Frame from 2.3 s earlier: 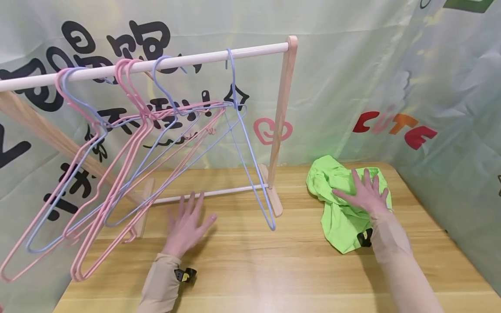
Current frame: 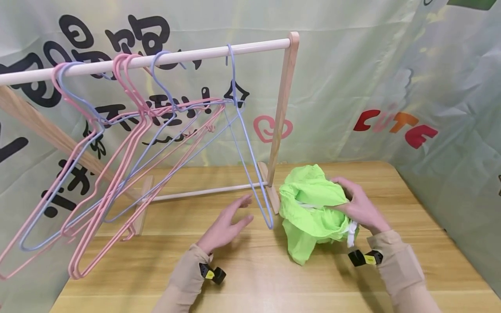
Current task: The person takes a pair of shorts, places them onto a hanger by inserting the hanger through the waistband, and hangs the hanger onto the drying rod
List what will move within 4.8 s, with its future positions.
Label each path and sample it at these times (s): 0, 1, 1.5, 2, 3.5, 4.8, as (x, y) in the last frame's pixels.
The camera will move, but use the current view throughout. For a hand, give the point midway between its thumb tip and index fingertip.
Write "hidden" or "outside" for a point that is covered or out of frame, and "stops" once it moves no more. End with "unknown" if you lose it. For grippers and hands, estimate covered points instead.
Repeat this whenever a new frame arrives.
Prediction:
neon green shorts: (313, 211) (273, 238) (272, 238) (272, 232) (281, 219) (291, 187)
left hand: (256, 206) (254, 210) (247, 209) (225, 202) (226, 168) (230, 158)
right hand: (328, 197) (296, 205) (297, 207) (317, 183) (323, 163) (347, 140)

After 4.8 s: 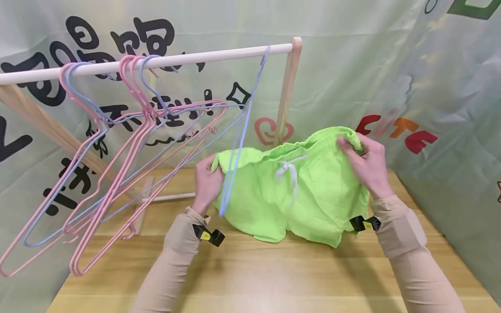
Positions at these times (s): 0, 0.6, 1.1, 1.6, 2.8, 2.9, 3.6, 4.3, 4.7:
neon green shorts: (291, 190) (290, 207) (296, 212) (288, 215) (272, 225) (270, 225) stops
light blue wire hanger: (244, 123) (244, 123) (244, 123) (244, 123) (244, 123) (244, 123) (244, 123) (258, 132) (263, 126)
left hand: (232, 160) (251, 189) (259, 201) (248, 190) (231, 183) stops
right hand: (348, 144) (340, 157) (353, 163) (343, 176) (312, 180) (309, 180) (299, 161) (293, 174) (299, 167)

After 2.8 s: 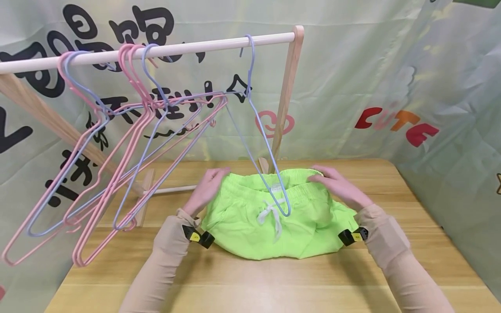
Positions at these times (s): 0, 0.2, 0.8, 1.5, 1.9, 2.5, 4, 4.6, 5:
light blue wire hanger: (250, 123) (250, 123) (250, 123) (258, 119) (264, 114) (270, 106) (302, 138) (311, 161) (310, 168)
right hand: (312, 173) (309, 173) (300, 153) (294, 166) (300, 159) (305, 151) (366, 175) (369, 184) (369, 186)

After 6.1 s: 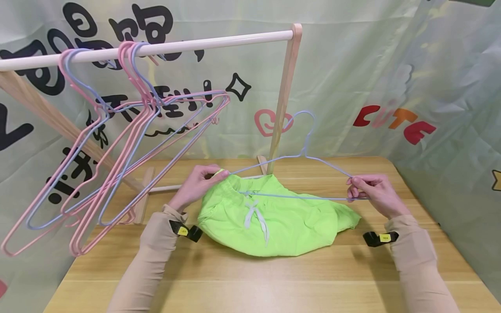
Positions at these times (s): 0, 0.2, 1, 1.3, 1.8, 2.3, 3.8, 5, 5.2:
light blue wire hanger: (299, 169) (291, 169) (271, 175) (263, 176) (261, 175) (256, 169) (256, 165) (241, 160) (242, 160)
left hand: (232, 177) (234, 177) (238, 178) (239, 178) (238, 176) (236, 174) (234, 170) (223, 167) (223, 168)
right hand: (356, 184) (349, 184) (329, 186) (321, 186) (320, 180) (315, 173) (279, 187) (309, 174) (314, 170)

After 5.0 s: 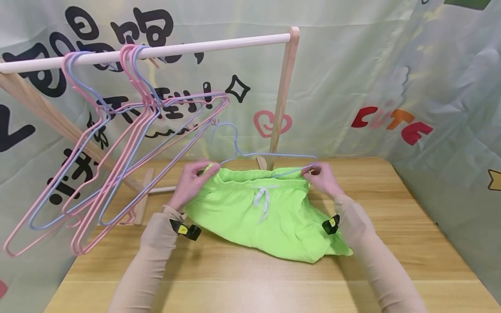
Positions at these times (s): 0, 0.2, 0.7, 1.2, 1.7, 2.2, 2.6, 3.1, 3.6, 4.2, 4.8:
neon green shorts: (261, 211) (264, 210) (267, 210) (266, 209) (265, 208) (264, 210) (265, 208) (263, 203) (262, 199) (263, 189) (267, 176)
light blue wire hanger: (240, 161) (241, 160) (242, 163) (247, 163) (252, 163) (259, 164) (259, 161) (261, 159) (262, 158) (249, 147) (266, 125)
left hand: (223, 168) (223, 168) (225, 171) (227, 167) (233, 168) (240, 167) (240, 165) (242, 164) (241, 163) (228, 152) (215, 150)
right hand: (308, 175) (313, 171) (320, 164) (319, 167) (312, 165) (304, 165) (298, 164) (289, 161) (285, 161) (306, 157) (328, 130)

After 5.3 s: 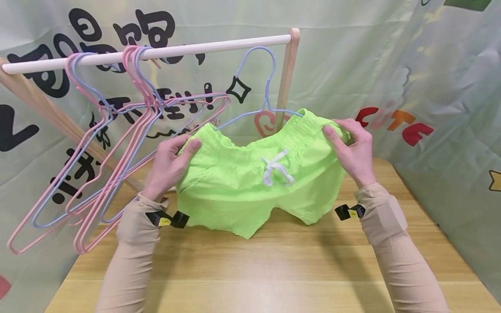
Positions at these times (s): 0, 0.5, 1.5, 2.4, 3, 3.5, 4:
neon green shorts: (263, 176) (250, 184) (282, 178) (290, 162) (283, 167) (280, 170) hidden
light blue wire hanger: (265, 118) (257, 120) (288, 108) (287, 88) (275, 95) (272, 101) hidden
left hand: (203, 147) (186, 152) (196, 125) (204, 139) (206, 142) unknown
right hand: (332, 125) (331, 129) (369, 138) (365, 127) (347, 130) (340, 135) unknown

